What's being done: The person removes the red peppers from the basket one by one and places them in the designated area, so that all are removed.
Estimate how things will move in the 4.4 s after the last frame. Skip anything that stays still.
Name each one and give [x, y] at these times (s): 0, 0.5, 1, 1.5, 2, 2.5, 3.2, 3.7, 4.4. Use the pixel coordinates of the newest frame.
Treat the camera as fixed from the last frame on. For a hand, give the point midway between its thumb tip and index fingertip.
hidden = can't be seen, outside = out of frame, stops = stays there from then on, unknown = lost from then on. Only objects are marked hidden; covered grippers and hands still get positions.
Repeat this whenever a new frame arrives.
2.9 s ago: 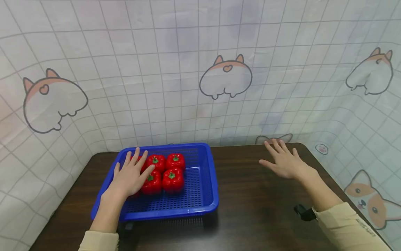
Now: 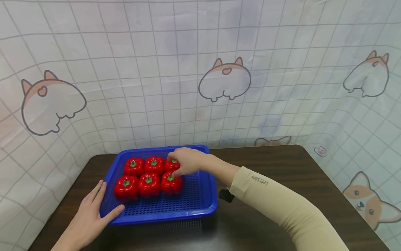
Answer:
red bell pepper: [172, 183] [172, 183] [172, 183] [171, 185] [171, 185] [172, 184] [187, 164] [207, 151] [230, 149]
right hand: [171, 168] [168, 175] [170, 182] [166, 184] [167, 184] [169, 181] [185, 162] [205, 148] [227, 146]

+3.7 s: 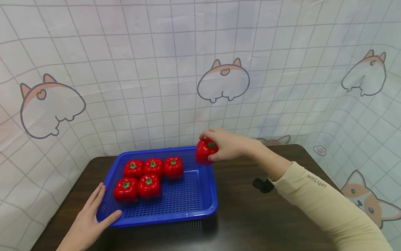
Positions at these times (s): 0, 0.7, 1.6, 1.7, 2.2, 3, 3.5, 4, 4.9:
red bell pepper: [206, 151] [229, 150] [229, 159] [228, 160] [225, 163] stops
right hand: [204, 149] [226, 147] [226, 157] [225, 158] [222, 160] [216, 154] [198, 146] [181, 151] [168, 164]

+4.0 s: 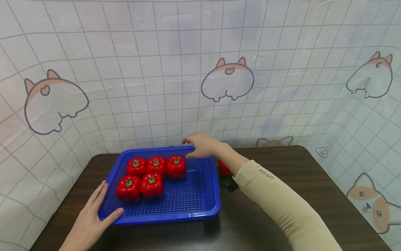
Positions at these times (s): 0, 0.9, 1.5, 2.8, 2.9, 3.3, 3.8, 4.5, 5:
red bell pepper: [176, 167] [176, 167] [176, 169] [190, 155] [193, 154] [213, 145] [241, 141] [253, 151] [252, 160]
right hand: [184, 150] [171, 163] [173, 168] [186, 154] [189, 153] [208, 144] [235, 138] [248, 148] [245, 157]

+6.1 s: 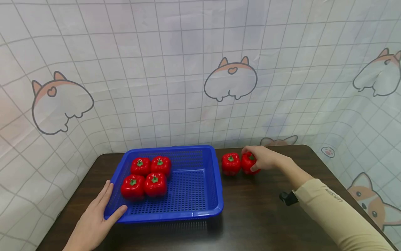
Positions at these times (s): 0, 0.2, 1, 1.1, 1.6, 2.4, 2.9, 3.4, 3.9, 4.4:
right hand: [244, 161] [243, 160] [235, 147] [233, 146] [218, 144] [185, 155] [166, 168] [153, 180] [156, 186] [157, 188]

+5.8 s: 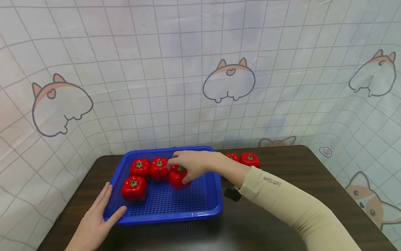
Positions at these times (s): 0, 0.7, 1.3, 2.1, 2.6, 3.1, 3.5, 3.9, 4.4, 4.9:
red bell pepper: [180, 177] [203, 163] [225, 155] [258, 149] [274, 150] [276, 156] [274, 160] [272, 163] stops
right hand: [177, 175] [199, 162] [220, 154] [251, 148] [266, 148] [268, 153] [266, 157] [264, 159] [263, 159] [260, 153]

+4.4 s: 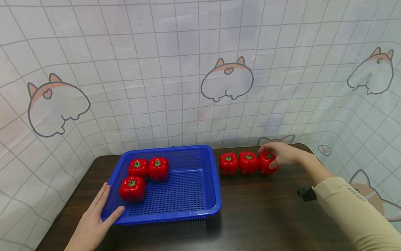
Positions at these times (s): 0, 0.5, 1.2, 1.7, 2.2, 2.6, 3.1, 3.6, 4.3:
right hand: [261, 159] [258, 152] [235, 144] [210, 145] [190, 150] [174, 156] [163, 162] [155, 166] [156, 170]

